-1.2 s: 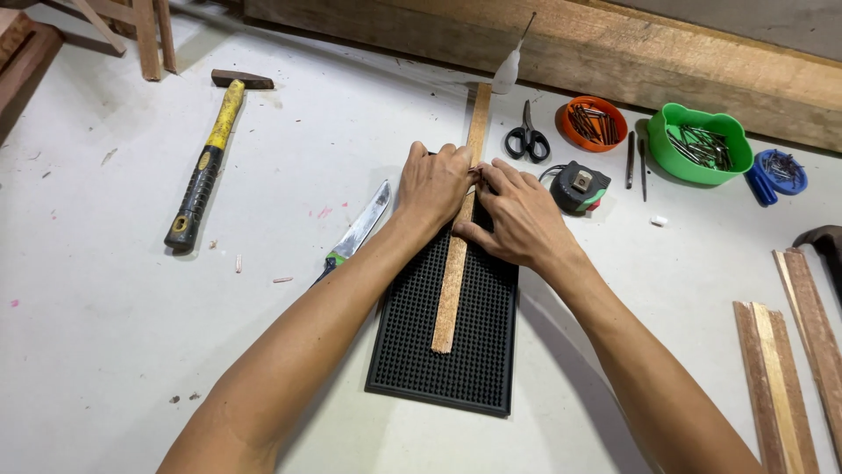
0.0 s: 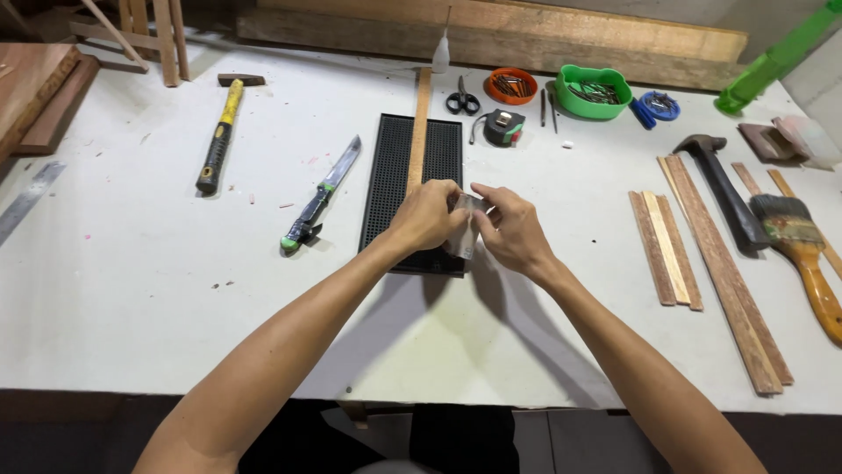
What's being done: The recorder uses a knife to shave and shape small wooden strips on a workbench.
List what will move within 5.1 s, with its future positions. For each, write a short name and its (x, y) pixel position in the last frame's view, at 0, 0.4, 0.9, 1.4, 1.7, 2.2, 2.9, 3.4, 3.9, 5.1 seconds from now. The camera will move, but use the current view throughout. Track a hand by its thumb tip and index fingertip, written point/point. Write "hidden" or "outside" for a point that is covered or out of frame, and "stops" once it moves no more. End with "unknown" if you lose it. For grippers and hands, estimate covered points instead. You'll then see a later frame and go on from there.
long thin wooden strip: (417, 149) (417, 149) (417, 149) (419, 146) (414, 146) (419, 146) (404, 157) (397, 141) (398, 157) (419, 154)
folded reddish sandpaper: (464, 226) (505, 228) (501, 237) stops
left hand: (466, 211)/(460, 202) (507, 221)/(500, 196) (469, 206)/(454, 195) (412, 213)/(403, 207) (403, 206)/(399, 190) (413, 222)/(402, 194) (386, 229)/(383, 225) (388, 234)/(387, 227) (386, 241)/(383, 227) (306, 194)/(312, 190)
right hand: (476, 212)/(473, 186) (514, 218)/(510, 202) (482, 186)/(482, 172) (445, 216)/(420, 186) (441, 227)/(416, 197) (441, 222)/(417, 189) (411, 221)/(397, 191) (394, 211)/(398, 193) (394, 212)/(397, 187) (411, 159)/(417, 151)

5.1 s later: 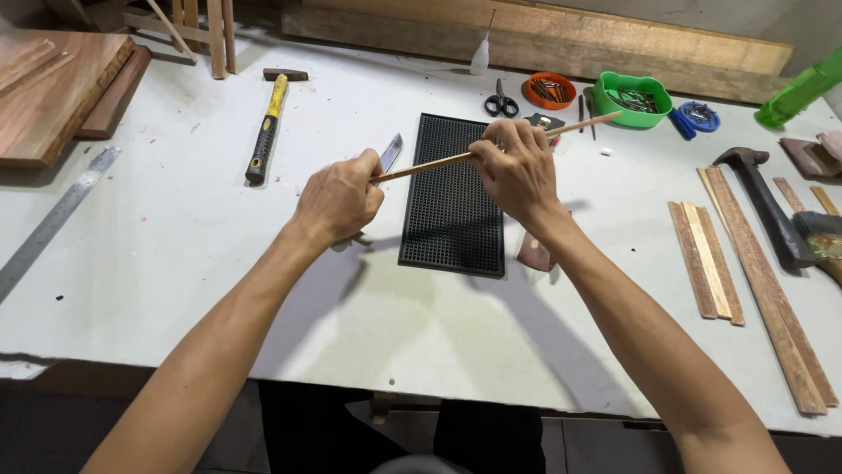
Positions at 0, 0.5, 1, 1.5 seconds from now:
long thin wooden strip: (476, 154) (459, 165) (530, 156) (684, 195)
left hand: (367, 186)/(372, 182) (437, 179)/(426, 165) (493, 168)/(490, 151) (635, 188)/(642, 176)
right hand: (470, 158)/(477, 151) (440, 174)/(444, 164) (519, 163)/(519, 144) (668, 200)/(675, 180)

